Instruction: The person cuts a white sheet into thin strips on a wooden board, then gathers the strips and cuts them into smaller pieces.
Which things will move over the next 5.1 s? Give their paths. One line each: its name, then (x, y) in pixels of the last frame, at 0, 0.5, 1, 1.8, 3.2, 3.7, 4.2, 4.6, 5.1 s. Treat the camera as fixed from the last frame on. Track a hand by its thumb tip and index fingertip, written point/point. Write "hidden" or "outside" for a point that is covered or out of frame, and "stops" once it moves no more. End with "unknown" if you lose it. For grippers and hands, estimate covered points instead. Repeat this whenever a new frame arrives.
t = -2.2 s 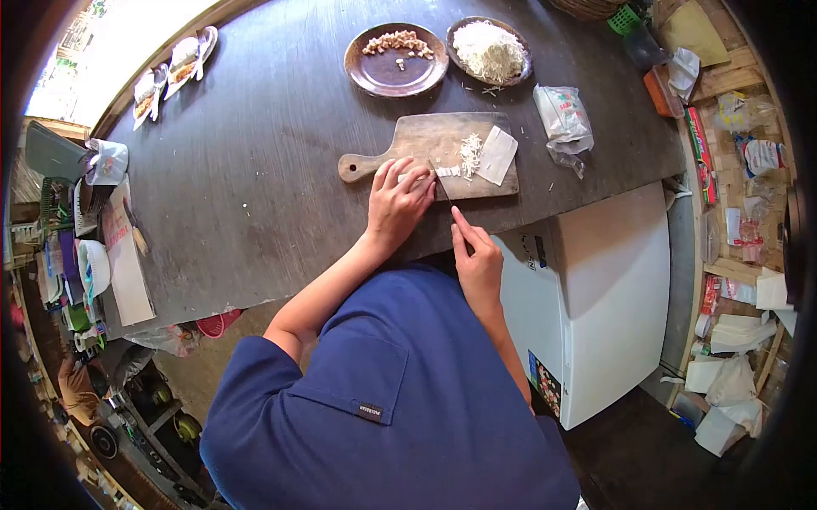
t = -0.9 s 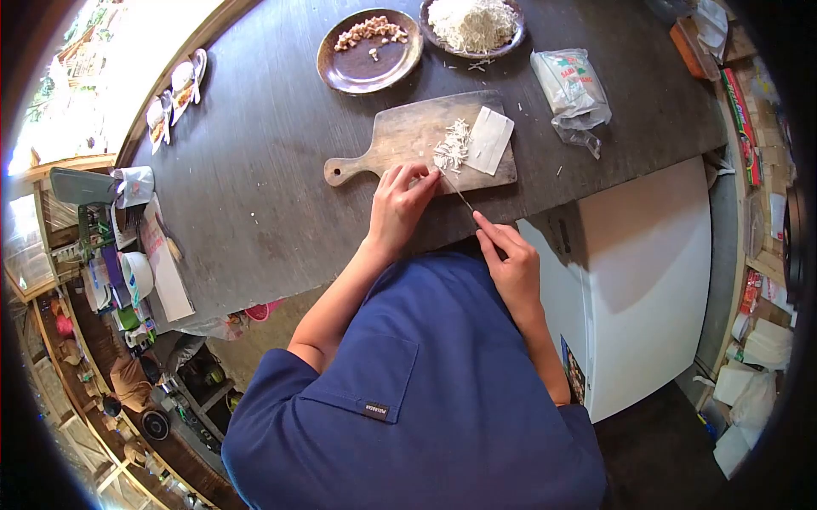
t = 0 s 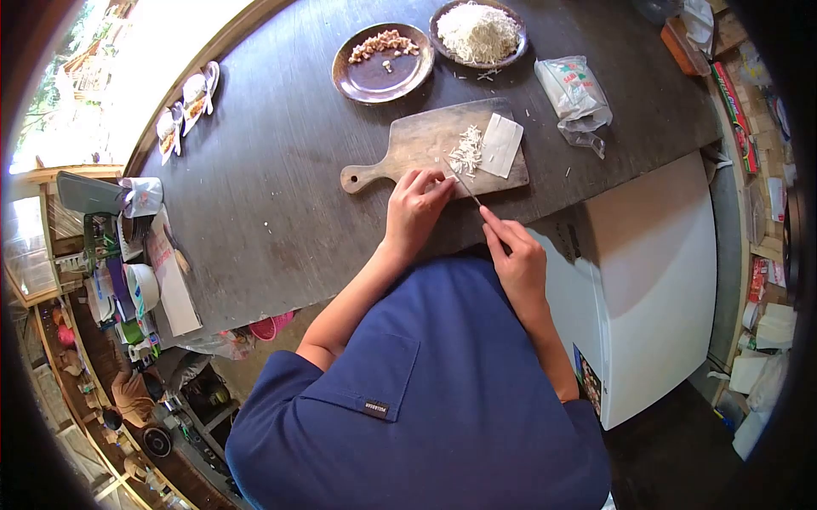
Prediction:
right hand: (485, 229)/(482, 206) (485, 236)/(482, 213) (484, 231)/(479, 210) (481, 233)/(473, 207) (476, 232)/(468, 204) (486, 243)/(477, 217) (480, 240)/(474, 215) (478, 238)/(473, 212) (474, 233)/(466, 207)

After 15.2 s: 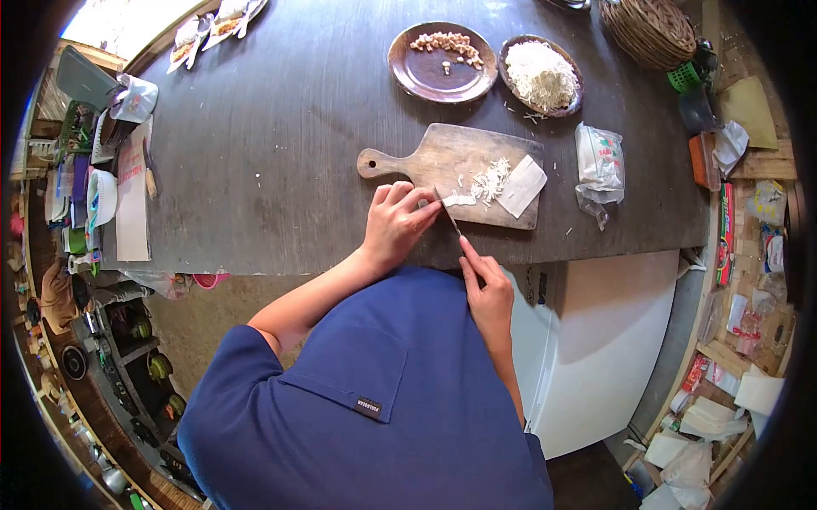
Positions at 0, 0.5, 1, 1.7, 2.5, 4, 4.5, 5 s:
small kitchen knife: (457, 229) (456, 225) (457, 232) (457, 231) (455, 231) (452, 226) (452, 227) (459, 248)
left hand: (435, 215)/(438, 206) (434, 211)/(437, 205) (433, 212)/(437, 205) (431, 213)/(435, 206) (431, 210)/(431, 203) (429, 210)/(428, 204) (430, 212)/(428, 204) (417, 173)/(416, 163)

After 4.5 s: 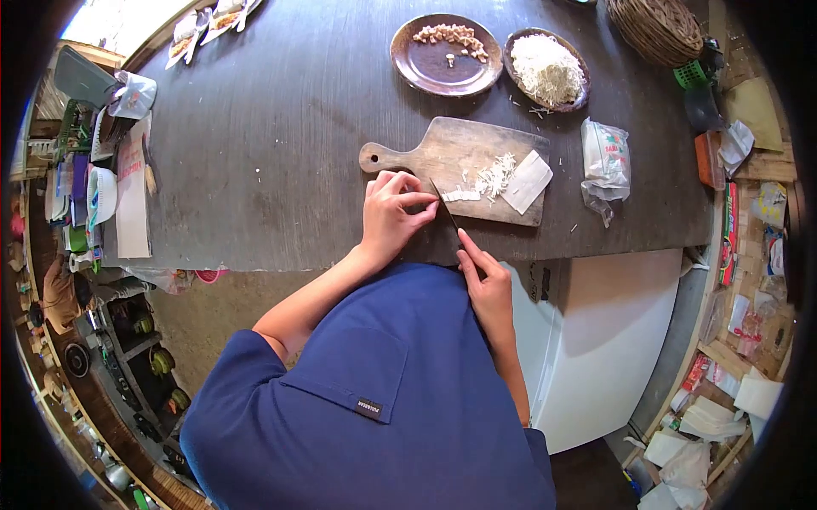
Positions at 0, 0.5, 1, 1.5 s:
small kitchen knife: (456, 223) (463, 244) (482, 229) (482, 226)
left hand: (433, 207)/(432, 200) (421, 168)/(420, 158) (498, 164)/(504, 153) (519, 171)/(534, 149)
right hand: (458, 254)/(461, 228) (470, 268)/(480, 239) (486, 257)/(495, 238) (484, 255)/(494, 238)

